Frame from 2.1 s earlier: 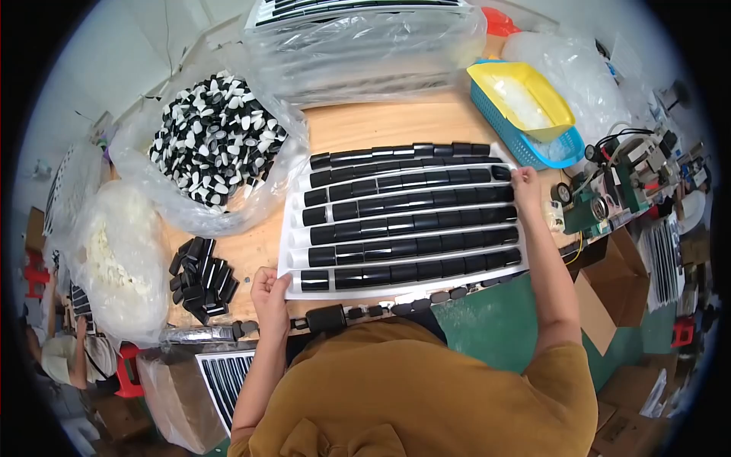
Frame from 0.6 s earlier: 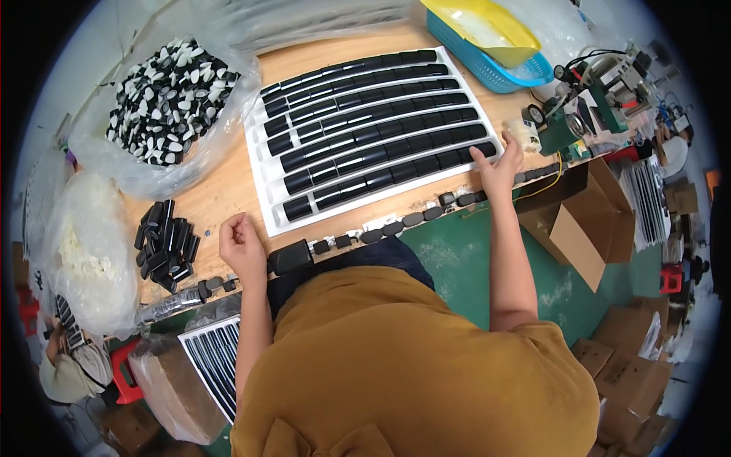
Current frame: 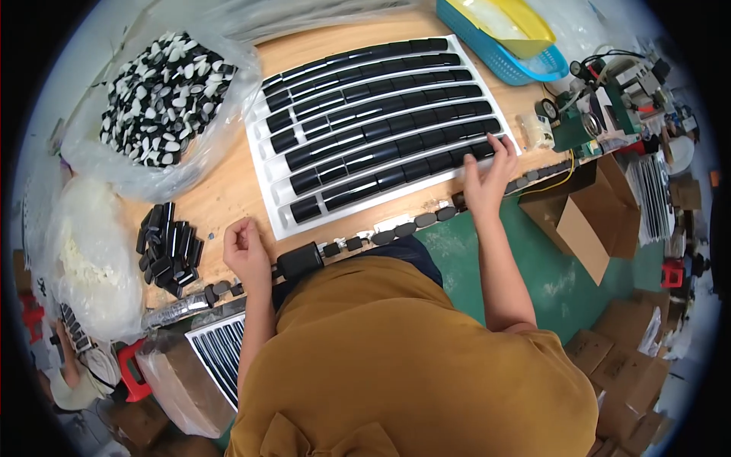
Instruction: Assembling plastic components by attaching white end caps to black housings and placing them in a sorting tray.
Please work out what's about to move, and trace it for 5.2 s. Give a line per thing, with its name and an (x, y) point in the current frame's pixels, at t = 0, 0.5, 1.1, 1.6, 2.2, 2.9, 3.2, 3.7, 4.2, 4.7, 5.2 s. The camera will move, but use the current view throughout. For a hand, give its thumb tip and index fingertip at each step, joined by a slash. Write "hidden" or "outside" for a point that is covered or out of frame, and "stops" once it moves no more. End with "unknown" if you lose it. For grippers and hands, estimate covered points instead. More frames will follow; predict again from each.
glossy black housing: (305, 209) (305, 209) (305, 209) (305, 209) (299, 209) (287, 178) (278, 184) (276, 203) (275, 207) (264, 257) (214, 207)
white and black end cap: hidden hidden hidden hidden hidden (223, 185) (251, 201) (265, 212) (267, 215) hidden hidden
left hand: (249, 222)/(250, 222) (249, 223)/(249, 223) (250, 225)/(250, 222) (253, 224)/(253, 222) (191, 138)/(189, 134) (211, 187)/(217, 177) (241, 207)/(244, 191) (275, 222)/(263, 203) (275, 226)/(268, 211) (211, 206)/(276, 196) (216, 216)/(211, 207)
right hand: (469, 157)/(491, 136) (456, 163)/(479, 154) (410, 185)/(394, 172) (334, 207)/(317, 199) (325, 216)/(316, 201) (301, 189)/(300, 171) (294, 179)/(287, 167) (296, 206)/(289, 193) (292, 211)/(284, 200) (284, 257)/(275, 249) (266, 188)/(262, 169)

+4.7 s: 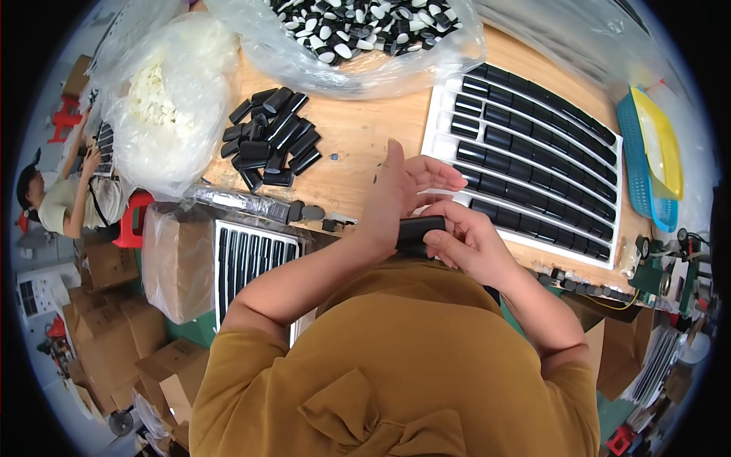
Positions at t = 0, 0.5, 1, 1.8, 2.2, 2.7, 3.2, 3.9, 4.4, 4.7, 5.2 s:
glossy black housing: (421, 230) (377, 138) (282, 98) stops
glossy black housing: (487, 211) (487, 211) (487, 211) (484, 212) (483, 213) (483, 215) (486, 209) (466, 216) (429, 232) (429, 231) (444, 208)
white and black end cap: hidden hidden hidden (481, 179) (432, 174) (445, 188) (456, 197) (445, 208) hidden hidden hidden
left hand: (389, 139)/(455, 178) (366, 146)/(364, 133) (287, 115)/(279, 111) (465, 186)/(467, 176) (419, 172)/(422, 168) (437, 192)/(441, 178) (439, 202)/(444, 185) (446, 216)/(454, 202) (414, 143)/(463, 173) (409, 144)/(453, 166) (363, 128)/(383, 133)
right hand: (428, 238)/(419, 222) (440, 159)/(439, 138) (435, 42)/(435, 38) (478, 191)/(479, 180) (487, 222)/(494, 201) (487, 226)/(493, 209) (483, 220)/(491, 206) (470, 229)/(467, 216) (436, 244)/(429, 232) (432, 243)/(427, 228) (449, 215)/(462, 205)

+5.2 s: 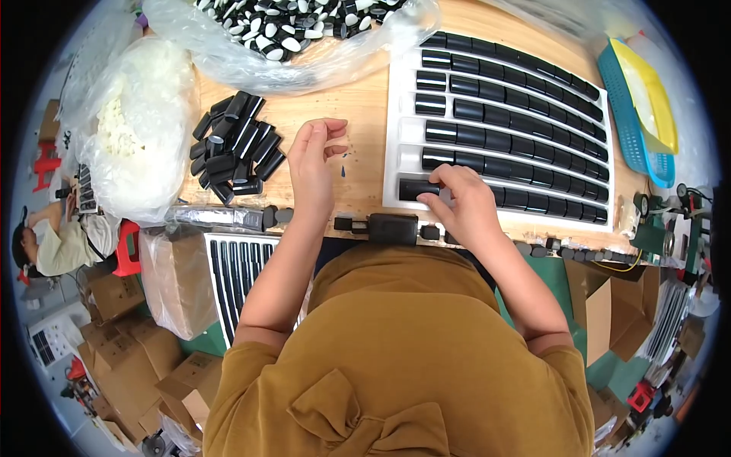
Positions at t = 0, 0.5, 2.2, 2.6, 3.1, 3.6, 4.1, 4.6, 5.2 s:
glossy black housing: (492, 198) (493, 199) (468, 208) (437, 226) (436, 220) (453, 204) (446, 219) (430, 237) (456, 195)
left hand: (317, 122)/(340, 123) (318, 40)/(320, 37) (437, 202)/(441, 187) (404, 128)/(470, 176) (386, 123)/(457, 178) (427, 199)/(432, 189) (414, 166)/(431, 177) (392, 137)/(471, 199) (319, 87)/(334, 86)
right hand: (425, 196)/(437, 184) (498, 208)/(504, 191) (464, 216)/(461, 203) (440, 231)/(433, 216) (432, 226)/(425, 216) (450, 211)/(448, 203) (450, 225)/(446, 213) (425, 249)/(421, 234) (457, 203)/(471, 191)

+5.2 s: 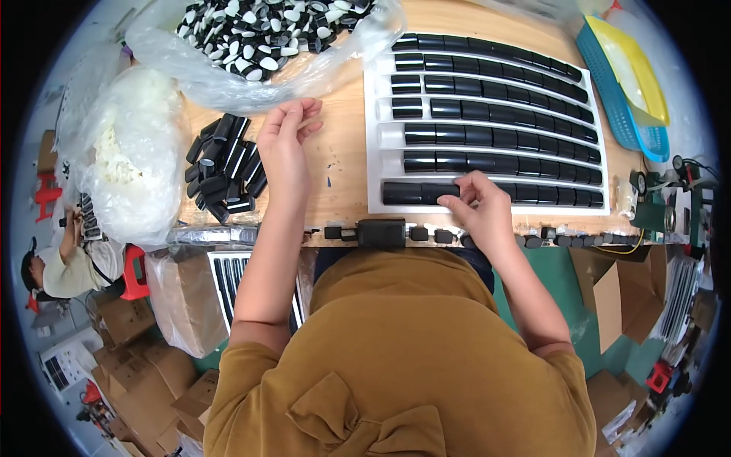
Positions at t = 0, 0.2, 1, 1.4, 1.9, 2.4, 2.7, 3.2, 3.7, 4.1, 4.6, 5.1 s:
glossy black housing: hidden hidden (510, 196) (483, 187) (470, 194) (465, 200) (436, 225) (427, 215) (496, 188) (482, 195) (474, 193) (474, 193)
white and black end cap: hidden hidden (297, 61) (444, 171) (435, 187) (437, 193) hidden hidden hidden hidden hidden hidden
left hand: (295, 104)/(309, 101) (284, 68)/(287, 64) (317, 67)/(306, 46) (429, 179)/(436, 152) (434, 203)/(437, 177) (440, 213)/(444, 186) (406, 131)/(449, 161) (418, 135)/(436, 140) (272, 90)/(275, 88) (278, 101)/(282, 93) (273, 90)/(273, 82) (263, 98)/(260, 94)
right hand: (444, 201)/(457, 188) (462, 199)/(470, 185) (506, 203)/(513, 185) (478, 202)/(477, 182) (466, 206)/(464, 186) (465, 212)/(461, 191) (442, 237)/(434, 218) (425, 230)/(418, 211) (499, 197)/(511, 190) (486, 199)/(494, 187) (507, 193)/(512, 183) (530, 208)/(533, 186)

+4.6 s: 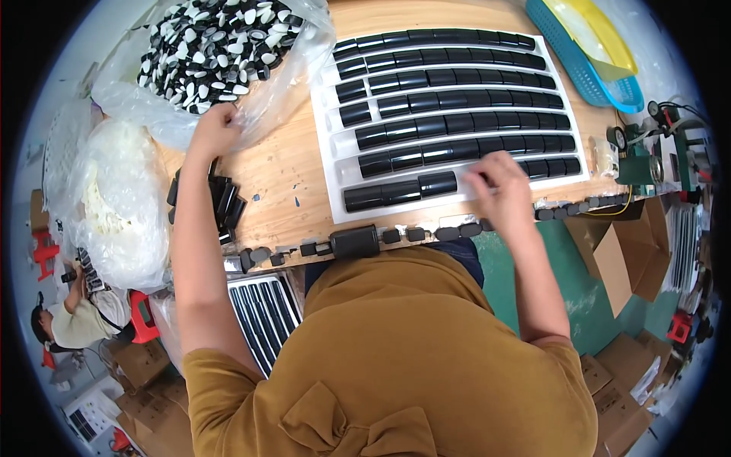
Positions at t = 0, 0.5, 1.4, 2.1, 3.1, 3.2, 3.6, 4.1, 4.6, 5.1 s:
glossy black housing: hidden (495, 179) (480, 149) (458, 151) (406, 165) (402, 174) (399, 183) (386, 199) (367, 228) (501, 154)
white and black end cap: hidden hidden hidden (265, 71) (368, 172) (373, 178) (372, 185) hidden hidden hidden
left hand: (232, 123)/(232, 115) (226, 132)/(223, 129) (238, 117)/(249, 107) (262, 80)/(263, 64) (358, 175)/(357, 159) (371, 185)/(374, 163) (374, 199)/(372, 167) (329, 153)/(362, 150) (305, 149)/(394, 169) (217, 125)/(216, 128)
right hand: (474, 178)/(476, 167) (502, 189)/(499, 165) (477, 157)/(485, 134) (455, 159)/(463, 139) (413, 174)/(410, 152) (411, 185)/(405, 163) (410, 193)/(406, 171) (403, 199)/(396, 184) (377, 239)/(366, 220) (510, 160)/(525, 150)

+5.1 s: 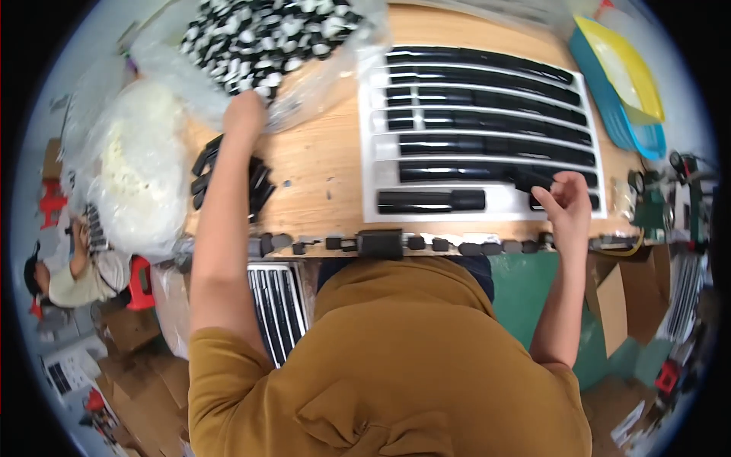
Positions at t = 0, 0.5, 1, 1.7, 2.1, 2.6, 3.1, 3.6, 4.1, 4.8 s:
glossy black housing: (532, 181) (502, 203) stops
glossy black housing: (542, 199) (543, 199) (544, 200) (504, 187) (475, 193) (468, 199) (426, 228) (547, 185) (524, 201) (523, 201)
white and black end cap: hidden hidden (273, 92) (439, 166) (443, 189) (442, 195) hidden hidden hidden hidden
white and black end cap: hidden hidden hidden (308, 98) (308, 98) (308, 98) (308, 98) (308, 98) (325, 102) (437, 140)
left hand: (257, 104)/(255, 107) (266, 85)/(252, 95) (270, 90)/(264, 87) (422, 172)/(429, 152) (439, 205)/(443, 179) (441, 211)/(447, 189) (386, 139)/(456, 177) (291, 90)/(285, 87) (310, 111)/(309, 100) (368, 129)/(378, 132)
right hand: (538, 188)/(554, 180) (507, 208)/(519, 201) (551, 202)/(564, 204) (506, 193)/(503, 176) (478, 201)/(476, 181) (475, 207)/(470, 186) (431, 234)/(423, 222) (553, 188)/(568, 184) (532, 204)/(543, 202) (557, 204)/(567, 189)

